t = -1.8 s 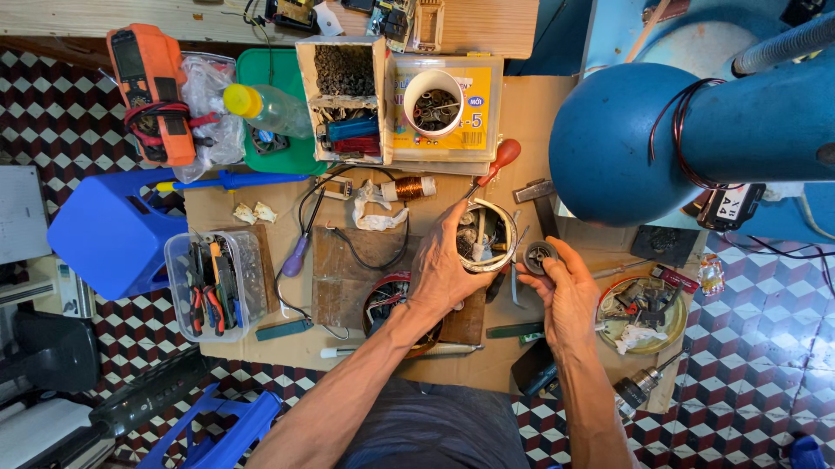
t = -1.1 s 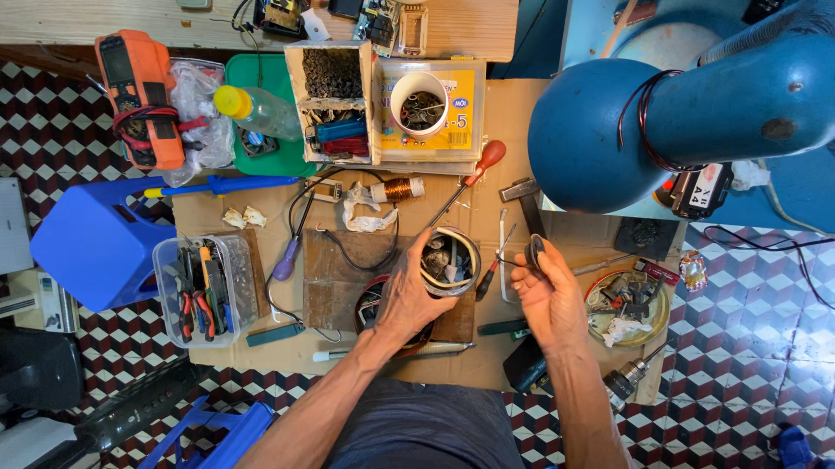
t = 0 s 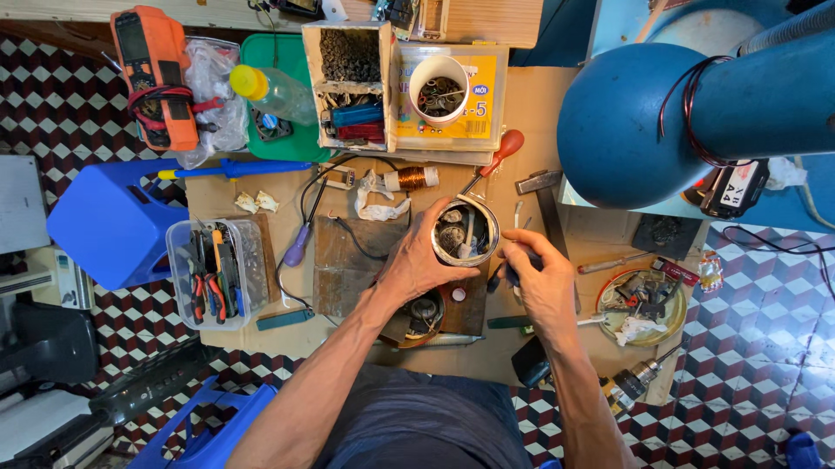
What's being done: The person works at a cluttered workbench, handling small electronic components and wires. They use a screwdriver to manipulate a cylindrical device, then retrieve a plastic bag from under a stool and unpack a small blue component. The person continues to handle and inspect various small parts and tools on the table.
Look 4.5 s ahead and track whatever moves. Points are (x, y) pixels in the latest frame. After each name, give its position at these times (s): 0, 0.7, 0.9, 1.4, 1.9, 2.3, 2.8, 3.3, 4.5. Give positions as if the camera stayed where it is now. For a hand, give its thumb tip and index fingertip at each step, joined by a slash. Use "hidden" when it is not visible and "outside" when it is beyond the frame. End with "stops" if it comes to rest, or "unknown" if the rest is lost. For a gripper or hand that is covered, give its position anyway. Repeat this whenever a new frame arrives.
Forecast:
open metal can of small parts: (465, 232) (473, 236) (472, 233) (468, 229) (466, 227) (480, 219) (486, 222) (488, 223) (483, 228)
round black part with wire: (528, 263) (559, 274) (559, 274) (559, 274) (559, 274) (559, 274) (559, 274) hidden hidden
round silver metal part: hidden hidden hidden hidden hidden (493, 228) (495, 237) (518, 244) (526, 251)
black round plastic knob: hidden hidden hidden hidden hidden hidden (512, 273) (544, 275) (550, 284)
crumpled white paper scrap: hidden hidden hidden (468, 236) (458, 230) (469, 228) (482, 226) (495, 225) (502, 230)
left hand: (475, 275)/(447, 197) (472, 279)/(451, 208) (471, 274)/(450, 202) (465, 270)/(449, 195) (469, 266)/(451, 194) (480, 258)/(456, 187) (482, 265)/(460, 190) (488, 262)/(462, 186) (482, 274)/(481, 216)
right hand: (509, 248)/(503, 238) (469, 253)/(461, 230) (472, 267)/(462, 245) (486, 273)/(471, 258) (462, 247)/(473, 237) (481, 240)/(490, 222) (508, 236)/(508, 223) (545, 240)/(532, 230) (554, 249)/(542, 238)

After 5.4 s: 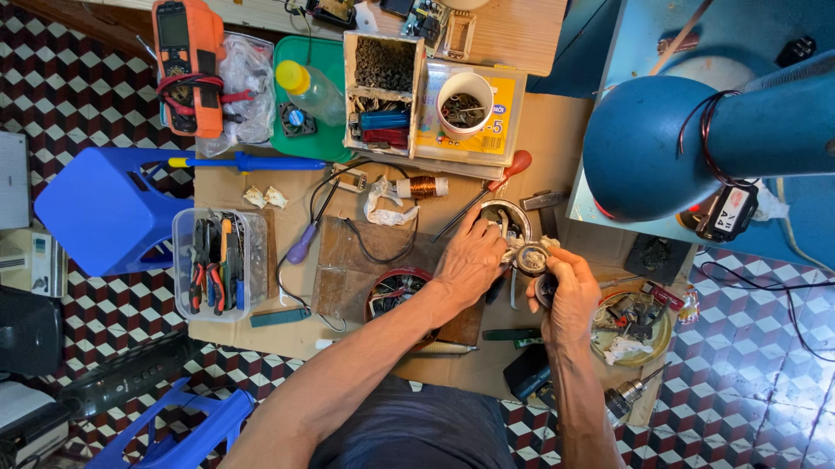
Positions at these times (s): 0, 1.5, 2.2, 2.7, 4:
round silver metal part: (531, 259) (523, 266) (513, 277) (513, 280) hidden
black round plastic knob: (547, 289) (532, 299) (538, 301) (542, 304) hidden
crumpled white paper scrap: (548, 244) (541, 249) (529, 256) (533, 260) (507, 243)
left hand: (497, 267)/(498, 245) (495, 263)/(513, 232) (489, 265)/(509, 241) (492, 277)/(505, 236) (474, 275)/(478, 251)
right hand: (555, 258)/(546, 249) (539, 266)/(537, 258) (521, 283)/(525, 270) (525, 286)/(527, 274) (492, 265)/(499, 248)

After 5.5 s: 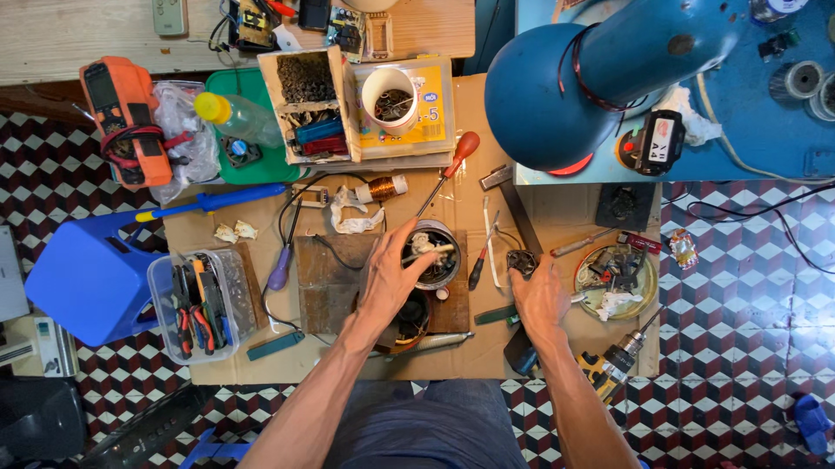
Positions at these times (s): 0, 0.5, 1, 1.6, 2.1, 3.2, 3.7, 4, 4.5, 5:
open metal can of small parts: (431, 255) (431, 255) (431, 255) (431, 255) (431, 255) (431, 255) (430, 240) (429, 232) (388, 242) (304, 289)
round black part with wire: (522, 262) (520, 256) (502, 273) hidden hidden hidden hidden hidden hidden hidden
black round plastic knob: hidden hidden hidden hidden (483, 296) (421, 237) (438, 244) (419, 242) (392, 238) (300, 285)
left hand: (434, 257)/(412, 220) (439, 286)/(430, 241) (440, 297)/(423, 252) (402, 288)/(405, 261) (429, 283)/(427, 256) (409, 274)/(410, 247) (412, 254)/(412, 208) (413, 237)/(415, 203) (365, 270)/(354, 252) (290, 312)/(284, 291)
right hand: (515, 273)/(543, 263) (500, 257)/(537, 258) (490, 288)/(519, 260) (424, 271)/(427, 244) (518, 277)/(483, 263) (431, 241)/(432, 222) (436, 264)/(448, 240) (442, 255)/(455, 231) (489, 334)/(499, 317) (446, 310)/(446, 282)

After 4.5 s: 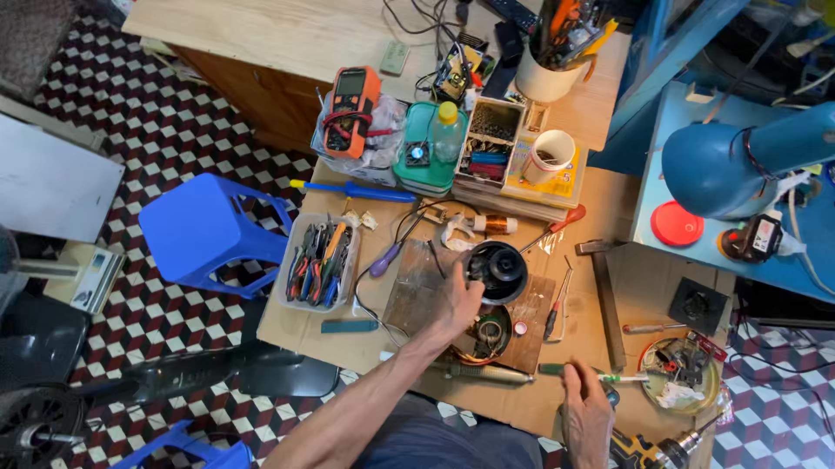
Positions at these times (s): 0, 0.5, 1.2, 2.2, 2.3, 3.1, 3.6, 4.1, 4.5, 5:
open metal can of small parts: (496, 271) (405, 289) (422, 293) stops
black round plastic knob: (505, 266) (409, 281) (432, 288) stops
round red tin of scrap parts: (480, 331) (480, 331) (480, 331) (622, 345) (620, 347) (516, 328) (528, 311) stops
small red and white cap: (519, 328) (519, 328) (519, 328) (519, 328) (519, 328) (495, 309) (514, 328) (531, 352) (705, 381) (671, 376)
left hand: (475, 283)/(464, 271) (392, 300)/(387, 286) (435, 230)/(435, 217) (507, 345)/(508, 318) (522, 347)/(526, 317) (493, 306)/(498, 297) (509, 322)/(516, 314) (535, 342)/(537, 335) (512, 347)/(516, 342) (479, 329)/(467, 316)
right hand: (569, 366)/(575, 361) (526, 344)/(529, 323) (527, 340)/(537, 335) (638, 392)/(631, 388) (636, 391)/(629, 386) (537, 351)/(544, 344) (520, 335)/(531, 308) (540, 357)/(550, 342) (699, 377)/(732, 369) (550, 355)/(552, 350)

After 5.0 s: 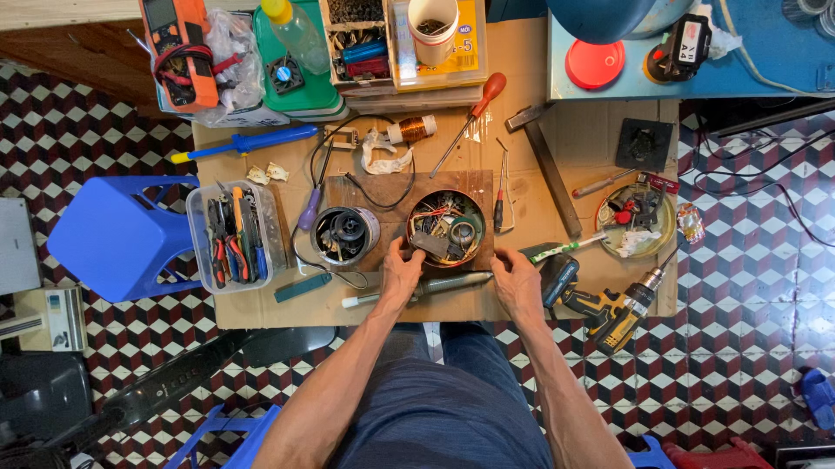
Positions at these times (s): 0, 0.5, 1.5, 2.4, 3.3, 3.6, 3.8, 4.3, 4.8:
round red tin of scrap parts: (446, 229) (456, 219) (387, 247) (456, 190) (566, 113) (551, 101) stops
hammer with wooden handle: (551, 172) (551, 172) (551, 172) (551, 167) (571, 218) (548, 219) (537, 223) stops
thin white bent wire: (509, 195) (509, 195) (509, 195) (509, 195) (509, 195) (512, 196) (516, 186) (337, 267) hidden
left hand: (422, 251)/(408, 240) (433, 236)/(426, 221) (358, 268)/(346, 246) (423, 225)/(409, 212) (520, 137)/(513, 122) (485, 162)/(494, 156) (498, 159)/(497, 158) (299, 255)/(290, 257) (317, 251)/(315, 246)
right hand: (495, 257)/(498, 249) (470, 242)/(473, 231) (459, 245)/(456, 216) (555, 197)/(570, 190) (563, 221)/(573, 228) (535, 223)/(551, 231) (539, 201)/(568, 178) (380, 278)/(384, 269) (330, 247)/(332, 242)

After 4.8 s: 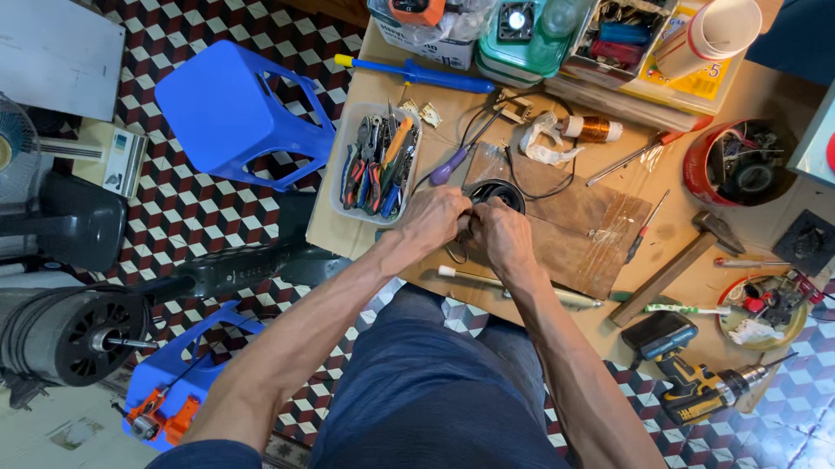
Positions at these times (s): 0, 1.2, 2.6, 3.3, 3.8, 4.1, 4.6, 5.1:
left hand: (465, 220)/(464, 214) (467, 244)/(463, 230) outside outside outside outside outside outside
right hand: (477, 221)/(480, 217) (490, 265)/(496, 247) outside outside outside outside outside outside

